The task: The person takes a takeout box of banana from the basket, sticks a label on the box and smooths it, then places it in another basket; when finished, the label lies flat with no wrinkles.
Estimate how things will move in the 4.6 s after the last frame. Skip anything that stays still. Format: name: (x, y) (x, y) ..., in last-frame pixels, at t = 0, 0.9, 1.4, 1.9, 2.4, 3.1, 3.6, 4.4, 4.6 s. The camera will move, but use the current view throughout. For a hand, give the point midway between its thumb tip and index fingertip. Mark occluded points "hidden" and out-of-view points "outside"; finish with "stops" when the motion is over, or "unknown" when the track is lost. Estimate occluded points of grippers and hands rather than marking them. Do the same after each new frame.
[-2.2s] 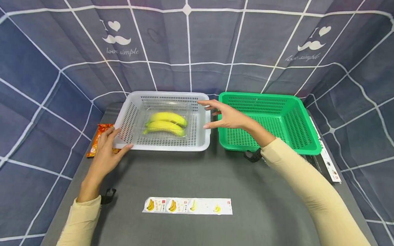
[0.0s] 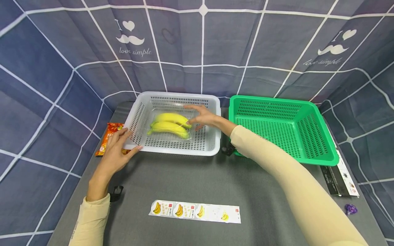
clear plastic box of bananas: (169, 123) (182, 117) (195, 131) (209, 141) (214, 174) (225, 187) (224, 183) stops
left hand: (133, 141) (133, 139) (133, 139) (134, 138) (134, 138) (134, 140) (134, 140) (136, 141) (147, 157)
right hand: (183, 115) (203, 108) (221, 120) (237, 130) (241, 161) (248, 178) (246, 175) stops

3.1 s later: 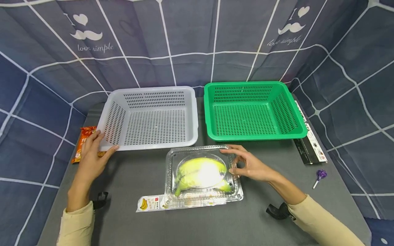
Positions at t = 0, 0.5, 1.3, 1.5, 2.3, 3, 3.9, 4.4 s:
strip of banana labels: (182, 202) (182, 202) (182, 202) (182, 202) (182, 201) (177, 204) (188, 172) (192, 168)
left hand: (106, 140) (105, 141) (108, 142) (121, 156) (155, 201) (152, 209) (160, 174) (163, 169)

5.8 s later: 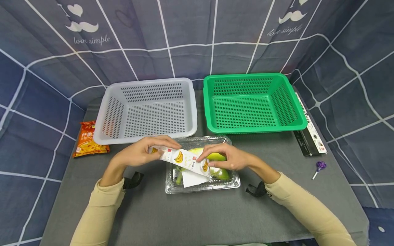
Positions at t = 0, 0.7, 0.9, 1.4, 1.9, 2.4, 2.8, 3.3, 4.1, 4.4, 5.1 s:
strip of banana labels: (196, 163) (204, 143) (204, 140) (204, 138) (204, 136) (216, 133) (222, 125) (227, 122) (229, 124) (229, 124) (225, 131)
single banana sticker label: (206, 167) (209, 151) (209, 149) (209, 149) (207, 147) (197, 148) (200, 158) (202, 160) stops
left hand: (169, 153) (187, 156) (193, 159) (195, 155) (194, 153) (180, 152) (188, 159) (195, 163) (199, 171) (199, 169) (194, 163)
right hand: (202, 165) (207, 146) (208, 144) (207, 142) (206, 141) (217, 132) (225, 122) (230, 119) (233, 121) (232, 121) (226, 129)

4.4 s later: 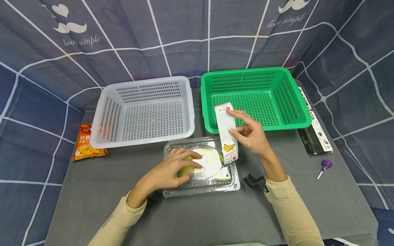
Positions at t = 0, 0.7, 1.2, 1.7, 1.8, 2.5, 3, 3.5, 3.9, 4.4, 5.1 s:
strip of banana labels: (225, 125) (221, 133) (209, 158) (204, 161) (204, 161) (185, 167) (183, 170) (181, 183) (168, 203) (166, 200) (164, 202)
left hand: (195, 172) (189, 168) (178, 161) (176, 163) (176, 162) (151, 173) (153, 178) (153, 189) (142, 206) (143, 205) (148, 187)
right hand: (228, 122) (222, 131) (210, 162) (205, 169) (205, 167) (218, 156) (223, 154) (220, 161) (219, 169) (217, 170) (208, 172)

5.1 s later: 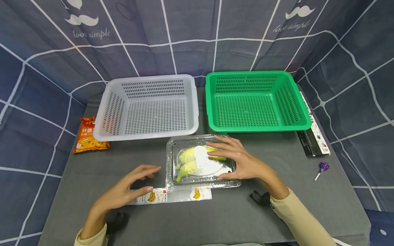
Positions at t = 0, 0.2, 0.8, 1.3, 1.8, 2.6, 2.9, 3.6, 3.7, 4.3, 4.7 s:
clear plastic box of bananas: (203, 162) (203, 162) (203, 162) (203, 162) (203, 162) (202, 163) (202, 163) (202, 163) (202, 163) (206, 171) (210, 172)
single banana sticker label: (202, 157) (202, 157) (202, 157) (202, 157) (202, 157) (202, 159) (202, 160) (203, 159) (203, 160) (205, 166) (210, 167)
left hand: (152, 181) (159, 173) (172, 170) (171, 172) (171, 172) (171, 172) (171, 172) (173, 172) (172, 172) (171, 177) (172, 177)
right hand: (212, 169) (205, 168) (201, 169) (201, 169) (219, 156) (294, 114) (293, 115) (290, 116) unknown

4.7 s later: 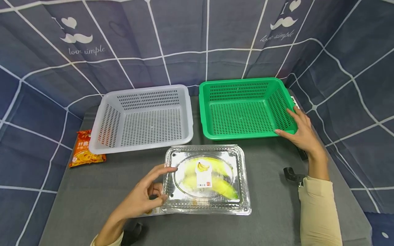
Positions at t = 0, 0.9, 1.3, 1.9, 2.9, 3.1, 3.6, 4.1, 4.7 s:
clear plastic box of bananas: (206, 178) (210, 147) (213, 134) (225, 113) (243, 109) (245, 109) (247, 114) (250, 114) (246, 113)
single banana sticker label: (204, 174) (205, 141) (210, 127) (223, 107) (246, 104) (249, 104) (250, 108) (250, 108) (247, 107)
left hand: (168, 186) (169, 155) (176, 139) (191, 116) (226, 106) (228, 107) (229, 115) (228, 124) (225, 122)

